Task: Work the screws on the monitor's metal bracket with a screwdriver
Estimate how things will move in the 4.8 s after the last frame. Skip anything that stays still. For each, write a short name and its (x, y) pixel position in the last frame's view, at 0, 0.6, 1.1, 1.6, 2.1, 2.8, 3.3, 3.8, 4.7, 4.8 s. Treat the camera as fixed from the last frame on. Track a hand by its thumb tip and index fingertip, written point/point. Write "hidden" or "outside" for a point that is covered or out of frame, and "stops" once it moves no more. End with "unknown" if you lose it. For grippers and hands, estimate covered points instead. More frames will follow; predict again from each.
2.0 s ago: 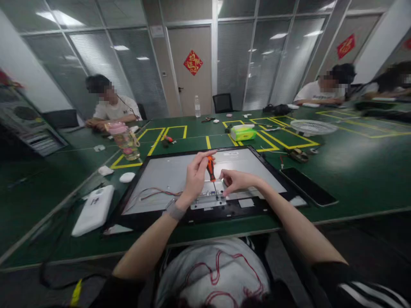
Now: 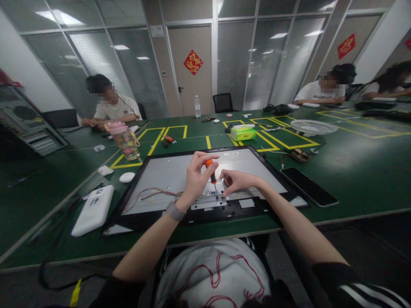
left hand: (215, 162)/(218, 159) (206, 158)/(216, 152) (206, 158)/(215, 151) (214, 162)/(218, 154) (219, 166)/(221, 158) (222, 171)/(224, 158) (222, 171)/(227, 156) (219, 168)/(226, 157) (220, 169)/(226, 156) (222, 171)/(224, 158)

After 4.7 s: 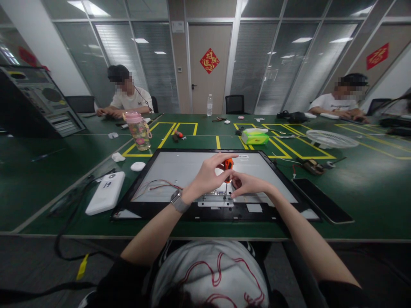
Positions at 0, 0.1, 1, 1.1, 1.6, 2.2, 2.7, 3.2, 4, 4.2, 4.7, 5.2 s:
orange and black screwdriver: (228, 175) (227, 175) (229, 174) (229, 173) (224, 169) (203, 172) (206, 177) (202, 174) stops
left hand: (232, 170)/(241, 157) (235, 171)/(239, 159) (233, 175)/(240, 162) (229, 174)/(240, 158) (227, 170)/(229, 152) (207, 167)/(207, 150) (207, 163)/(213, 160) (203, 159)/(213, 156) (205, 160)/(211, 156) (207, 163)/(212, 157) (208, 163)/(210, 156) (210, 166)/(211, 155)

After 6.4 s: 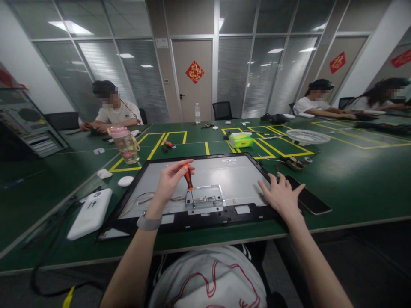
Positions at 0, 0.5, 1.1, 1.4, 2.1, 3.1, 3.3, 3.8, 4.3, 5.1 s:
orange and black screwdriver: (189, 182) (188, 181) (190, 183) (189, 185) (184, 184) (187, 183) (184, 183) (165, 179) hidden hidden
left hand: (188, 168)/(192, 161) (182, 167)/(190, 160) (185, 168)/(193, 160) (189, 171)/(194, 165) (191, 172)/(193, 165) (191, 176)/(194, 163) (188, 176)/(190, 167) (166, 178)/(157, 180) (184, 203)/(188, 185) (189, 199)/(195, 182)
right hand: (262, 182)/(270, 176) (254, 187)/(248, 182) (250, 192)/(245, 186) (249, 194)/(245, 187) (249, 194)/(245, 188) (249, 194)/(245, 188) (249, 194)/(245, 188) (249, 194)/(245, 188) (224, 200)/(217, 186) (219, 193)/(219, 181)

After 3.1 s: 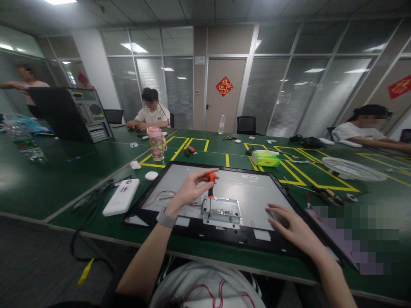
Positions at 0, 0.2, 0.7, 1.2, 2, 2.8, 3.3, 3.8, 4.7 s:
orange and black screwdriver: (211, 190) (208, 189) (189, 181) hidden hidden hidden hidden hidden (180, 199)
silver metal monitor bracket: (222, 212) (222, 212) (222, 212) (222, 212) (221, 203) (223, 211) stops
left hand: (214, 183)/(218, 172) (212, 183)/(214, 175) (189, 181)/(181, 181) (201, 209)/(207, 192) (205, 206)/(214, 191) (205, 215)/(212, 199) (204, 212)/(213, 200) (203, 212)/(213, 201) (206, 218)/(211, 221)
right hand: (270, 219)/(266, 211) (270, 218)/(266, 211) (270, 219)/(266, 211) (242, 218)/(236, 201) (237, 209)/(239, 196) (240, 219)/(241, 204) (239, 219)/(242, 205) (239, 219)/(241, 206) (244, 228)/(231, 221)

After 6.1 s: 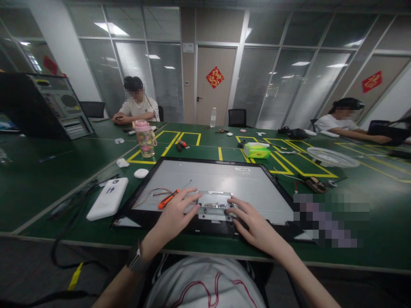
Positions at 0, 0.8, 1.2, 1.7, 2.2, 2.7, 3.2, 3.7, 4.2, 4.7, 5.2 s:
orange and black screwdriver: (173, 196) (218, 223) (257, 179) (249, 188) (248, 188) (243, 189) (225, 185) (233, 185) (236, 187) stops
left hand: (195, 204)/(201, 196) (219, 224)/(217, 221) (199, 205)/(202, 207) (201, 211)/(205, 213) (201, 211)/(205, 214) (195, 210)/(206, 209) (195, 211)/(205, 213) (195, 211)/(205, 214) (197, 210)/(206, 208) (197, 206)/(202, 197) (197, 206)/(202, 196)
right hand: (236, 221)/(226, 215) (227, 226)/(215, 212) (254, 181)/(270, 164) (246, 190)/(255, 173) (245, 191)/(254, 174) (238, 191)/(245, 173) (224, 175)/(219, 171) (234, 176)/(230, 169) (236, 176)/(236, 175) (244, 173)/(239, 175) (242, 175)/(236, 174)

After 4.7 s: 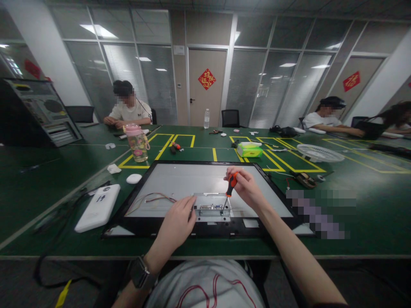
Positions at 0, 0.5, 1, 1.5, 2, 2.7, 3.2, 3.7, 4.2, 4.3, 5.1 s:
right hand: (236, 174)/(232, 176) (235, 176)/(229, 174) (234, 176)/(226, 171) (235, 176)/(225, 170) (233, 176)/(227, 173) (235, 174)/(229, 174) (235, 176)/(232, 179) (233, 177)/(228, 175) (233, 177)/(230, 173) (230, 180)/(230, 175) (235, 174)/(225, 172)

